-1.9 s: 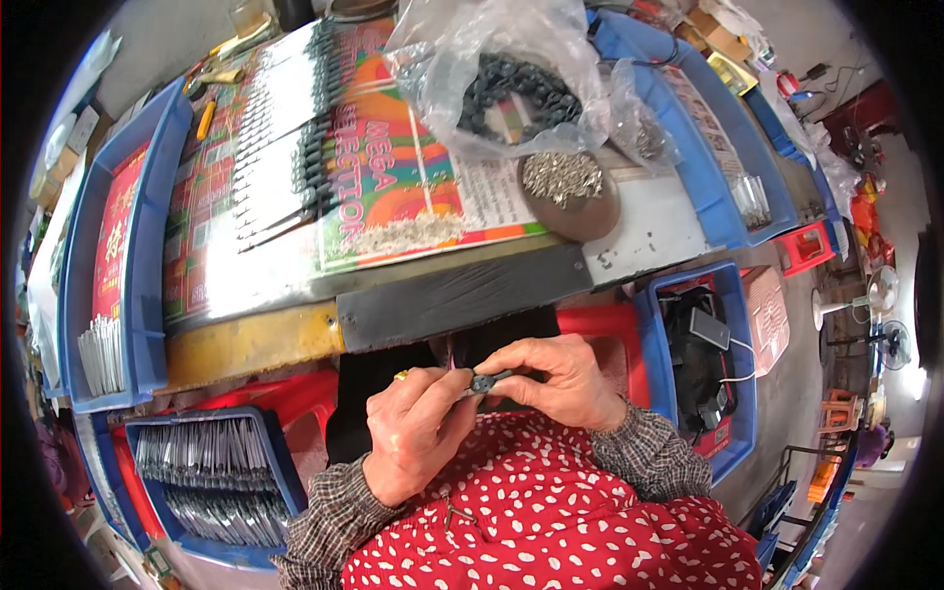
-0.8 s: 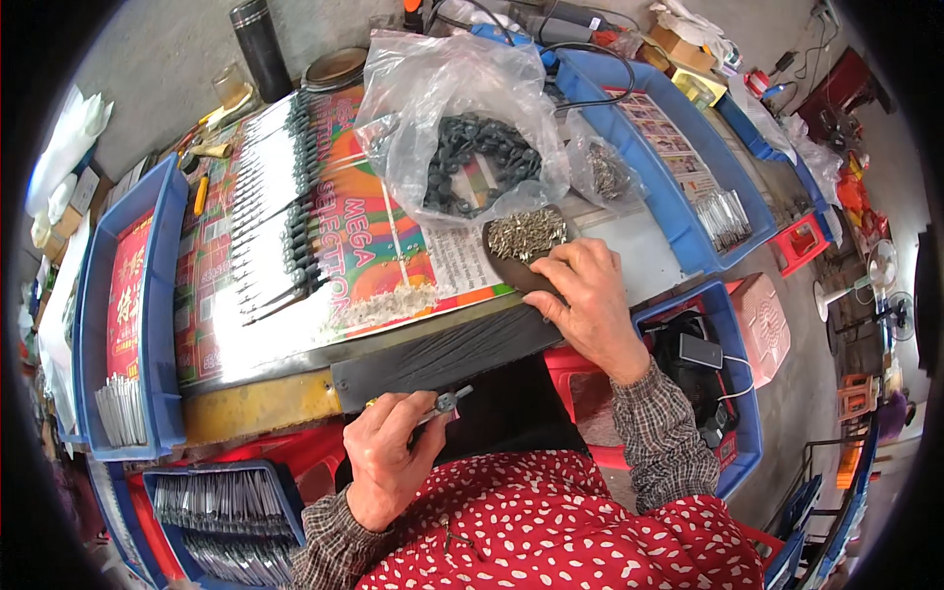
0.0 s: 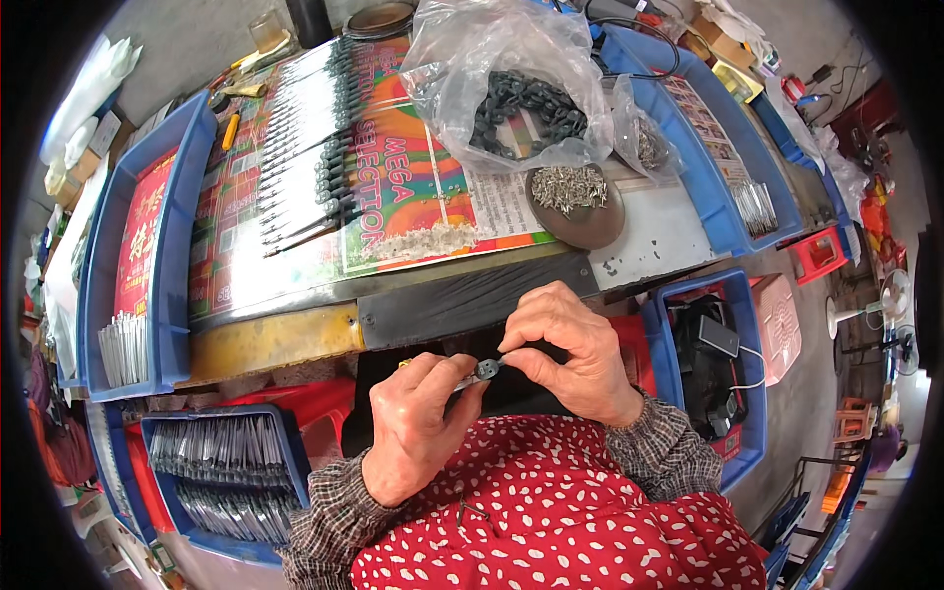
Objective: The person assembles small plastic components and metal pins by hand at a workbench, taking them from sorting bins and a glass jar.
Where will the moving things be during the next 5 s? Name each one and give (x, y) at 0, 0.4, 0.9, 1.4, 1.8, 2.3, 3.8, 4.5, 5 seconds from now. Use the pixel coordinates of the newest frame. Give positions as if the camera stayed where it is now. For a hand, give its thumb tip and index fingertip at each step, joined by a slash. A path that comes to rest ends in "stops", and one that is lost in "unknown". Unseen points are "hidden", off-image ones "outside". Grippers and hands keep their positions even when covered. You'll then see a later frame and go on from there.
metal drawing compass with dark plastic head: (475, 376) (473, 379) (477, 374) (476, 368) (471, 352) (464, 347) (472, 372) (474, 364) (476, 363)
left hand: (472, 381)/(470, 361) (475, 386)/(472, 367) (473, 384)/(471, 364) (469, 379)/(471, 358) (463, 365)/(462, 344) (452, 364)/(450, 344) (471, 383)/(469, 359) stops
right hand: (506, 356)/(512, 343) (491, 368)/(497, 355) (495, 371)/(492, 355) (497, 384)/(486, 355) (564, 254)/(573, 225) (554, 249)/(566, 219) (497, 368)/(501, 355) (495, 375)/(489, 361) (481, 351)/(476, 357)

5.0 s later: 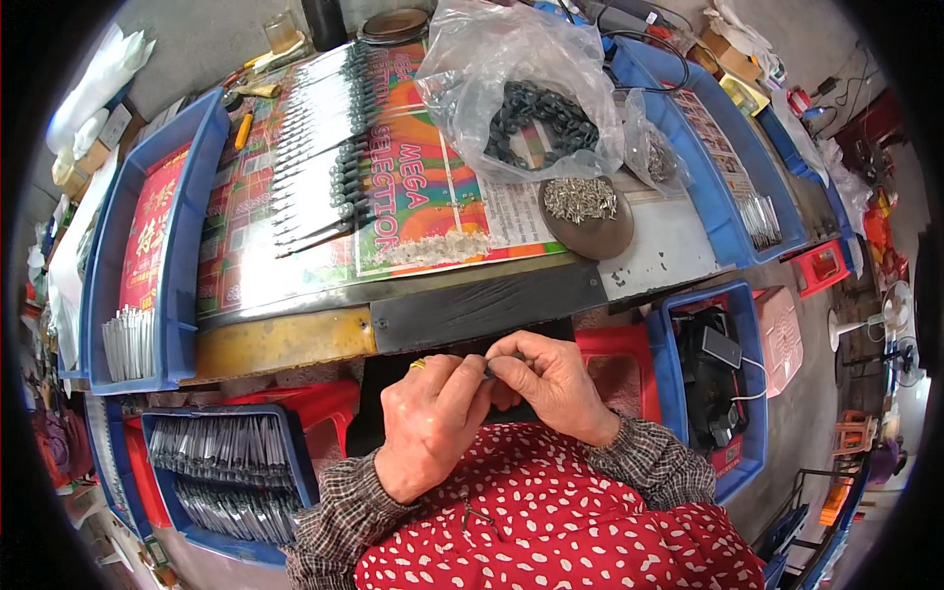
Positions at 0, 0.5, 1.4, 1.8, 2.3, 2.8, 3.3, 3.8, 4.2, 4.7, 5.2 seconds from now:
metal drawing compass with dark plastic head: (487, 370) (435, 324) (337, 151) (348, 149) hidden hidden hidden hidden hidden hidden hidden
silver metal compass leg: hidden hidden hidden hidden hidden hidden (180, 307) hidden hidden hidden (219, 270)
left hand: (478, 383)/(480, 360) (430, 340)/(427, 317) (328, 167)/(338, 145) (338, 158)/(349, 140) (314, 210)/(324, 187) (155, 296)/(155, 283) (170, 314)/(174, 296) (152, 312)/(148, 305) (142, 309)/(135, 312) (128, 283)/(118, 267) (220, 285)/(216, 266)
right hand: (492, 359)/(486, 365) (505, 341)/(500, 316) (508, 335)/(508, 315) (508, 332)/(507, 313) (511, 327)/(508, 314) (519, 317)/(516, 310) (524, 320)/(522, 314) (618, 272)/(621, 263) (738, 202)/(736, 196) (734, 208)/(727, 194) (737, 211)/(738, 203)

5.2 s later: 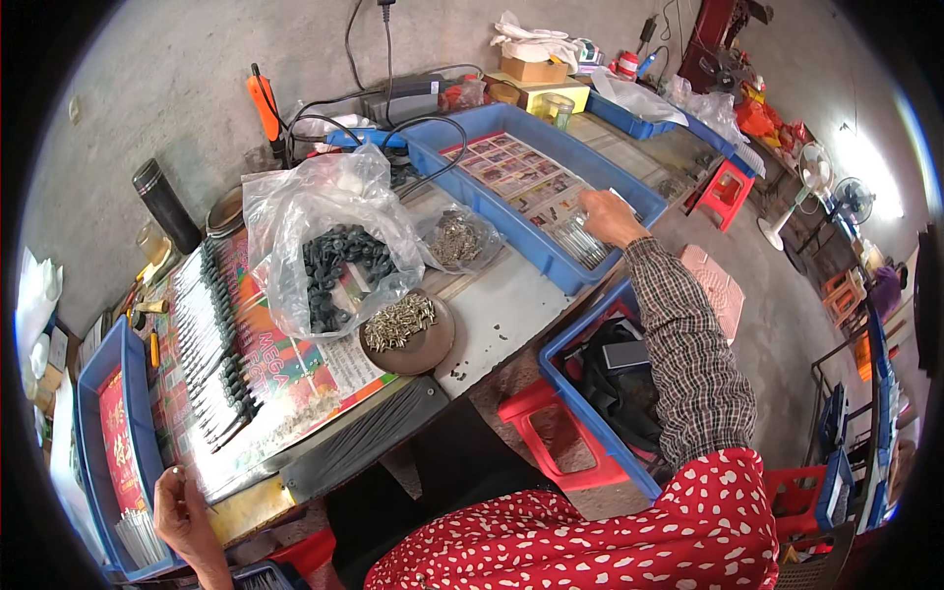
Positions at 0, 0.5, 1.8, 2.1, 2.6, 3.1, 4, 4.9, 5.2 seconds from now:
silver metal compass leg: (179, 472) (273, 492) (377, 503) (377, 500) (381, 506) (377, 480) (352, 482) stops
silver metal compass leg with needle: hidden (558, 242) (383, 501) (383, 498) (387, 504) (381, 482) (356, 484) stops
left hand: (184, 483)/(175, 470) (268, 496)/(265, 491) (374, 501)/(377, 489) (374, 498)/(377, 486) (382, 502)/(386, 496) (387, 490)/(375, 475) (358, 488)/(345, 473) stops
right hand: (587, 220)/(585, 212) (548, 236)/(556, 227) (388, 511)/(353, 474) (388, 507)/(352, 469) (387, 507)/(357, 478) (382, 481)/(373, 469) (374, 279)/(377, 272) (368, 280)/(372, 271) (363, 307)/(360, 302)

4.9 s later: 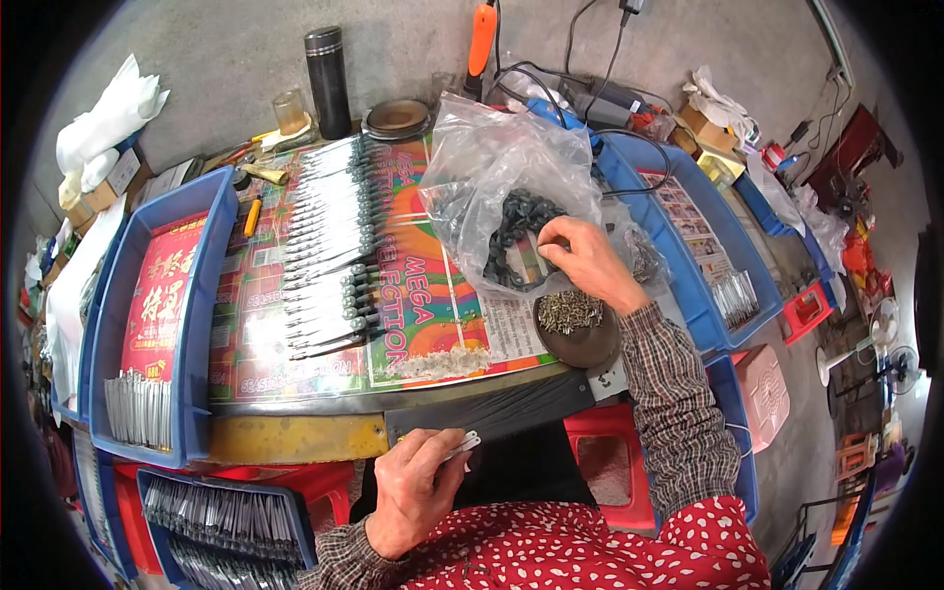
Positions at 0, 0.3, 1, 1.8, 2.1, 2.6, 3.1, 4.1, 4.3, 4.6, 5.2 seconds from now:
silver metal compass leg: (462, 445) (463, 450) (476, 471) (484, 475) (486, 476) (486, 481) (485, 486) (475, 469) (467, 463) stops
silver metal compass leg with needle: (465, 448) (466, 453) (478, 473) (486, 478) (487, 479) (487, 483) (486, 487) (476, 471) (468, 464) stops
dark plastic compass head: hidden (554, 283) (525, 439) (509, 457) (507, 459) (500, 471) (499, 478) (493, 459) (485, 453) stops
left hand: (460, 453)/(461, 435) (461, 459)/(460, 440) (474, 478)/(476, 460) (479, 484)/(482, 465) (479, 482)/(484, 465) (485, 486)/(488, 466) (486, 487)/(488, 470) (478, 470)/(480, 453) (470, 468)/(469, 451) stops
right hand: (544, 255)/(547, 248) (556, 282)/(550, 275) (529, 448)/(518, 425) (516, 461)/(503, 442) (515, 459)/(503, 447) (507, 467)/(493, 460) (509, 475)/(495, 467) (549, 409)/(549, 389) (571, 358)/(580, 337) (559, 356)/(572, 326) (570, 366)/(572, 349)

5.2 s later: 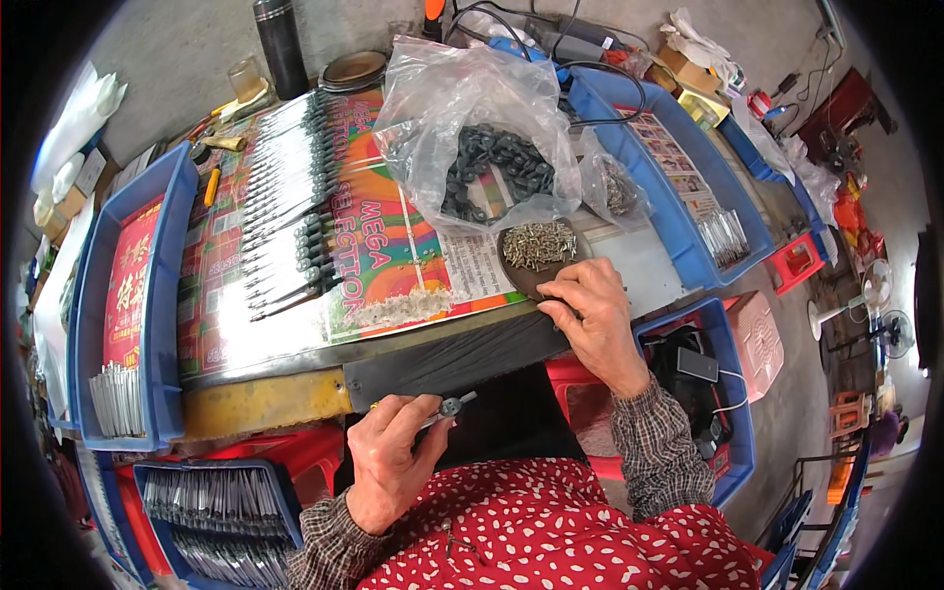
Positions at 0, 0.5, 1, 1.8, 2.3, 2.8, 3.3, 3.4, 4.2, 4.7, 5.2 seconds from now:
silver metal compass leg: (434, 417) (441, 430) (451, 437) hidden hidden hidden hidden hidden (449, 432) (449, 430) hidden
silver metal compass leg with needle: (435, 419) (443, 433) (452, 439) hidden hidden hidden hidden hidden (451, 434) (451, 432) hidden
dark plastic compass head: (451, 406) (460, 418) (466, 426) (465, 426) (472, 412) (454, 404) (458, 405) (458, 407) (466, 419) (461, 422) (455, 409)
left hand: (439, 424)/(435, 402) (451, 433)/(446, 414) (458, 439)/(455, 418) (458, 438)/(455, 418) (455, 428)/(454, 407) (442, 420)/(438, 401) (446, 422)/(441, 401) (446, 423)/(441, 404) (455, 434)/(450, 414) (455, 435)/(451, 415) (440, 423)/(438, 404)
right hand: (545, 307)/(546, 289) (535, 343)/(539, 333) (474, 420)/(477, 408) (477, 428)/(471, 416) (493, 406)/(496, 385) (533, 309)/(545, 268) (538, 306)/(545, 279) (540, 307)/(544, 286) (483, 414)/(488, 404) (475, 423)/(474, 411) (478, 418)/(464, 400)

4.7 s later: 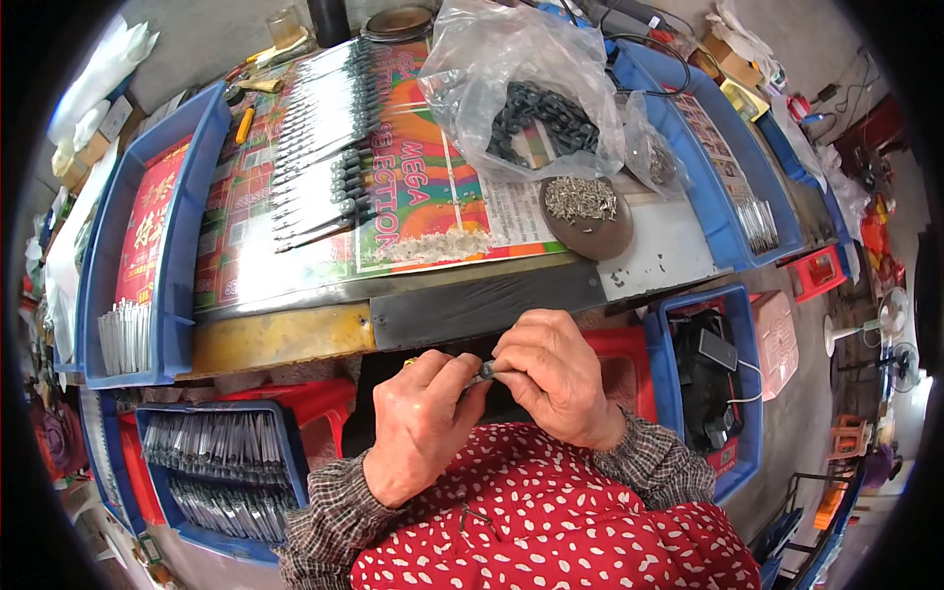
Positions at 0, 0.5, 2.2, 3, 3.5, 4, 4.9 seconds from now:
silver metal compass leg: (474, 379) hidden (331, 160) hidden hidden hidden hidden
silver metal compass leg with needle: (475, 381) hidden (332, 163) hidden hidden hidden hidden
dark plastic compass head: (487, 370) (482, 357) (359, 153) hidden hidden hidden hidden
left hand: (479, 386)/(478, 362) (464, 371)/(466, 349) (337, 164)/(347, 147) (150, 283)/(149, 273) (173, 309)/(179, 291) (146, 302)/(149, 290) (127, 289)/(125, 292)
right hand: (501, 373)/(504, 358) (504, 370)/(494, 347) (524, 304)/(520, 294) (531, 296)/(528, 286) (532, 300)/(528, 291) (585, 283)/(590, 274) (740, 209)/(729, 197)

